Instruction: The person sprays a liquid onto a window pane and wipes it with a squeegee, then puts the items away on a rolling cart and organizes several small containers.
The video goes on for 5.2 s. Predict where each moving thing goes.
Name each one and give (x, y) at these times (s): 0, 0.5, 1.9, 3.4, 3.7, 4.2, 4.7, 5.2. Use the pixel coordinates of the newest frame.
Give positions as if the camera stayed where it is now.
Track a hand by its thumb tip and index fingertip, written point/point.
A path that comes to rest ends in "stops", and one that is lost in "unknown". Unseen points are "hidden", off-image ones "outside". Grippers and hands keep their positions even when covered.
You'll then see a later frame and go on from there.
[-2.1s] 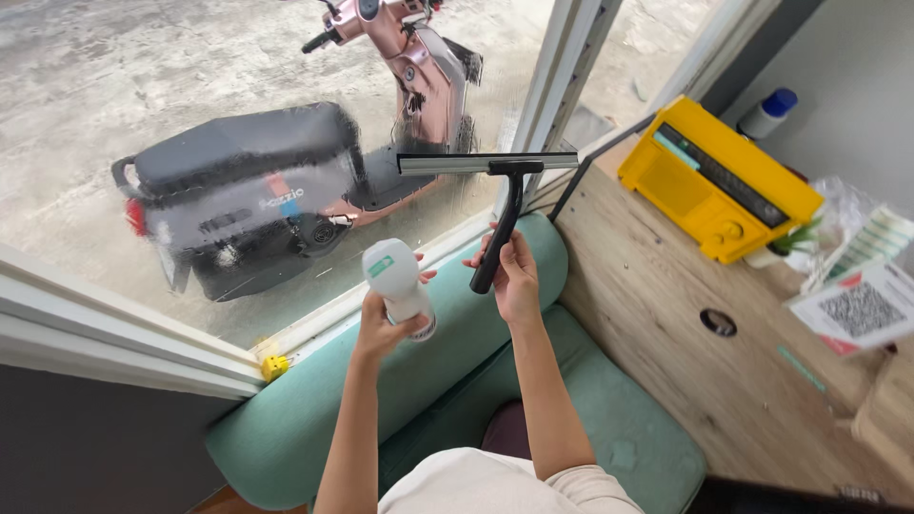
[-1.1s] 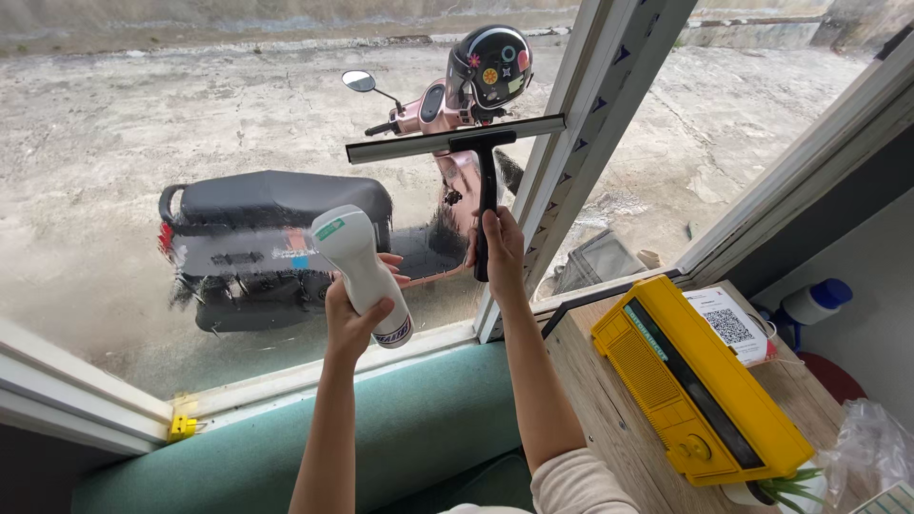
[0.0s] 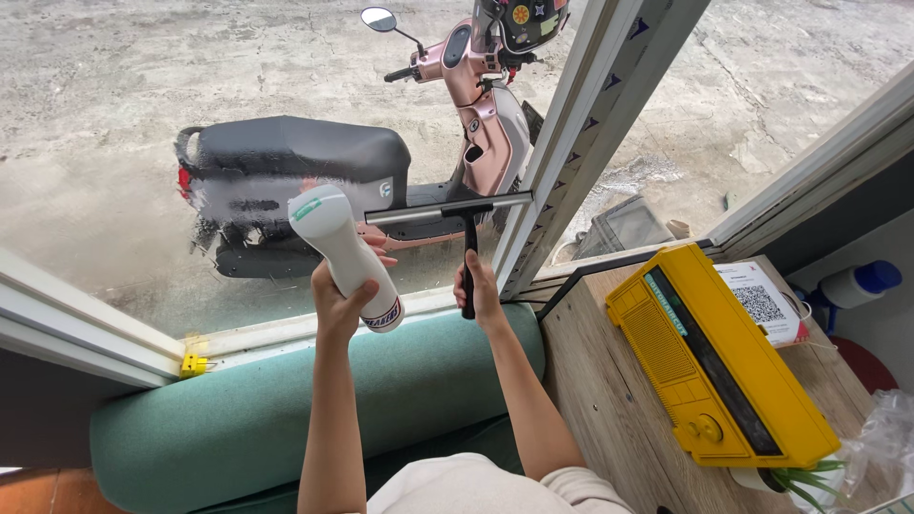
black-handled squeegee: (470, 233) (426, 218) (318, 199) (50, 161) (142, 242) (78, 263) outside (60, 192)
white spray bottle: (347, 258) (259, 276) (124, 294) outside outside outside outside outside
left hand: (377, 282)/(378, 248) (287, 303)/(295, 265) (149, 318)/(174, 285) outside outside outside outside (10, 351)/(35, 315)
right hand: (474, 256)/(464, 279) (429, 258)/(417, 268) (312, 227)/(317, 258) (50, 207)/(72, 236) (138, 275)/(148, 293) (91, 311)/(124, 305) outside (106, 225)/(118, 194)

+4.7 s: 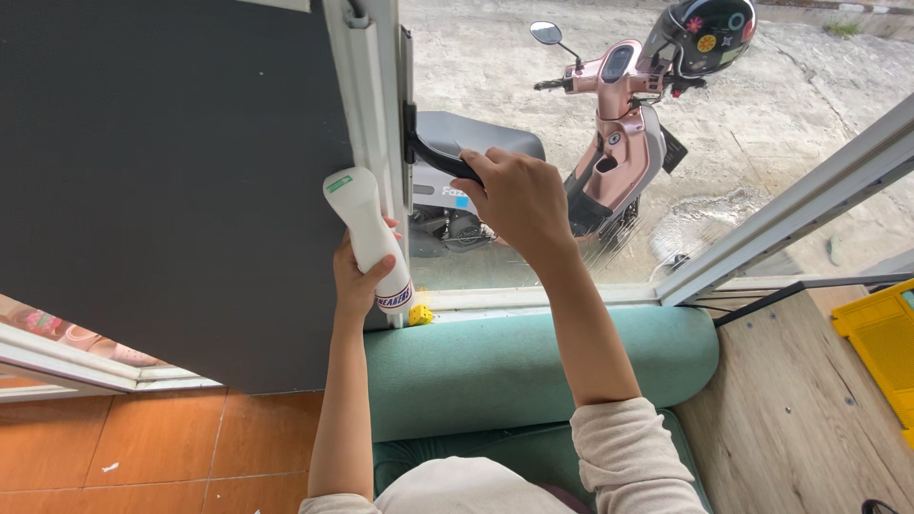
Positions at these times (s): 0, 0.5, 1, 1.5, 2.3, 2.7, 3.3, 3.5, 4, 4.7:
black-handled squeegee: (433, 157) (550, 159) (717, 161) (762, 189) (777, 230) (771, 226) (678, 204) (612, 208) (479, 216) (435, 229)
white spray bottle: (371, 240) (480, 247) (628, 246) (680, 246) (662, 263) (638, 273) (522, 287) (471, 284) (369, 309) (346, 306)
left hand: (395, 255)/(389, 225) (512, 265)/(498, 244) (662, 269)/(639, 249) (711, 267)/(685, 249) (696, 284)/(668, 267) (673, 295)/(643, 275) (559, 307)/(531, 280) (507, 302)/(481, 272) (402, 327)/(386, 297) (374, 325)/(367, 297)
right hand: (452, 184)/(466, 157) (575, 186)/(580, 164) (733, 188)/(743, 168) (757, 215)/(749, 210) (776, 247)/(755, 247) (760, 225)/(758, 242) (637, 208)/(642, 225) (574, 209)/(580, 226) (454, 227)/(454, 250) (447, 251)/(464, 242)

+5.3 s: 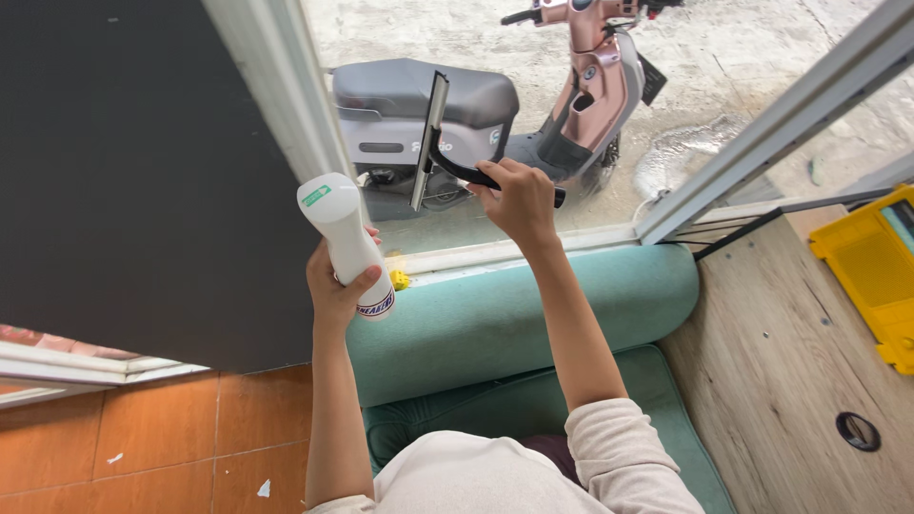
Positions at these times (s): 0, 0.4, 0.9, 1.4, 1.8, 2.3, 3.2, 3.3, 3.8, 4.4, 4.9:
black-handled squeegee: (450, 166) (569, 149) (663, 142) (723, 154) (669, 191) (655, 205) (651, 212) (632, 209) (588, 228) (555, 227) (495, 268)
white spray bottle: (350, 246) (461, 230) (578, 226) (637, 216) (630, 229) (639, 249) (672, 281) (677, 282) (674, 297) (630, 286) (589, 295)
left hand: (380, 265)/(369, 237) (493, 251)/(476, 227) (612, 245)/(589, 226) (669, 235)/(646, 219) (661, 244)/(637, 230) (660, 272)/(646, 253) (678, 312)/(656, 264) (675, 312)/(644, 262) (643, 306)/(617, 277) (621, 291)/(593, 268) (578, 311)/(548, 296)
right hand: (469, 185)/(479, 166) (585, 169)/(596, 150) (676, 163)/(685, 147) (725, 176)/(729, 171) (663, 204)/(656, 209) (657, 227)/(647, 225) (669, 262)/(664, 249) (684, 261)/(677, 251) (676, 277)/(680, 269) (617, 280)/(620, 266) (576, 299)/(581, 278)

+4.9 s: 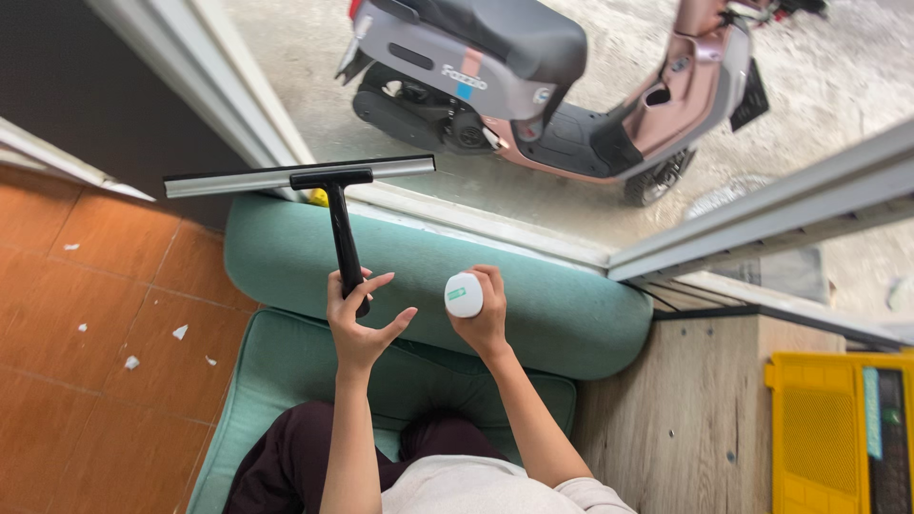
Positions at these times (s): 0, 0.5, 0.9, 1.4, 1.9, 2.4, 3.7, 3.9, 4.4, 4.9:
black-handled squeegee: (340, 217) (229, 223) (202, 179) (292, 158) (292, 144) (369, 134) (387, 204) (435, 196) (515, 151) (495, 199)
white spray bottle: (466, 300) (438, 274) (365, 268) (331, 259) (298, 234) (260, 212) (189, 138) (172, 127) (213, 154) (255, 177)
left hand: (418, 308)/(392, 278) (322, 293)/(299, 274) (269, 267)/(255, 248) (305, 313)/(305, 228) (289, 277)/(300, 226) (258, 257)/(281, 207) (208, 177)/(219, 138) (195, 169)/(209, 143) (246, 193)/(246, 150) (291, 213)/(283, 177)
right hand: (453, 297)/(465, 277) (421, 261)/(432, 253) (351, 270)/(362, 252) (313, 242)/(341, 223) (260, 212)/(273, 165) (360, 157)/(357, 145) (384, 211)/(373, 222) (431, 206)/(422, 213) (509, 170)/(493, 170) (491, 211)/(481, 213)

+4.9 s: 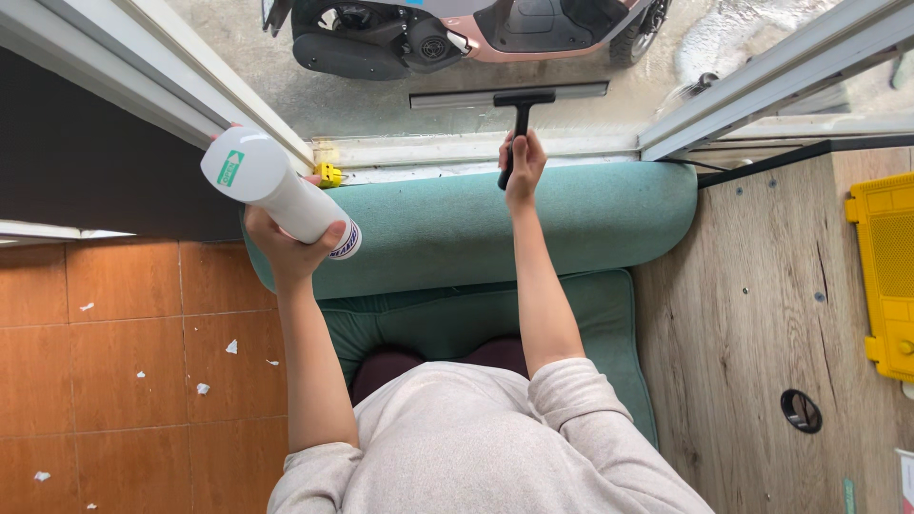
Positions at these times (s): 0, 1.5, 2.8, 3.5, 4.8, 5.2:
black-handled squeegee: (521, 121) (646, 125) (723, 116) (662, 134) (418, 119) (353, 139)
white spray bottle: (286, 197) (516, 193) (511, 199) (461, 205) (205, 236) (178, 240)
left hand: (341, 223)/(310, 184) (563, 221)/(526, 179) (555, 230)/(527, 193) (506, 240)/(480, 202) (255, 264)/(231, 222) (226, 270)/(204, 227)
right hand: (522, 137)/(509, 142) (652, 141)/(627, 148) (731, 123)/(702, 130) (671, 135)/(639, 151) (419, 131)/(385, 150) (343, 151)/(332, 171)

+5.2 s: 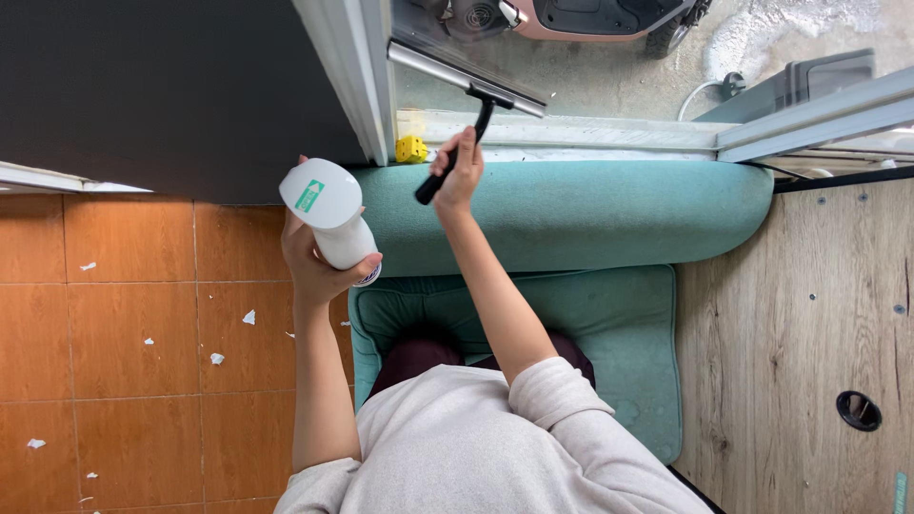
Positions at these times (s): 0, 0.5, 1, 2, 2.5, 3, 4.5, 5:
black-handled squeegee: (481, 120) (473, 128) (431, 108) (709, 125) (807, 142) (799, 151) (451, 358) outside
white spray bottle: (333, 221) (353, 213) (413, 197) (652, 193) (730, 184) (759, 200) (508, 484) outside
left hand: (381, 257)/(357, 209) (390, 251)/(366, 192) (452, 234)/(426, 185) (681, 231)/(660, 187) (749, 223)/(738, 180) (772, 239)/(770, 194) (550, 478)/(502, 465) outside
right hand: (471, 133)/(450, 152) (471, 138)/(484, 145) (443, 127)/(466, 123) (710, 139)/(730, 133) (800, 155)/(819, 154) (789, 162)/(804, 165) (464, 381)/(446, 371) outside

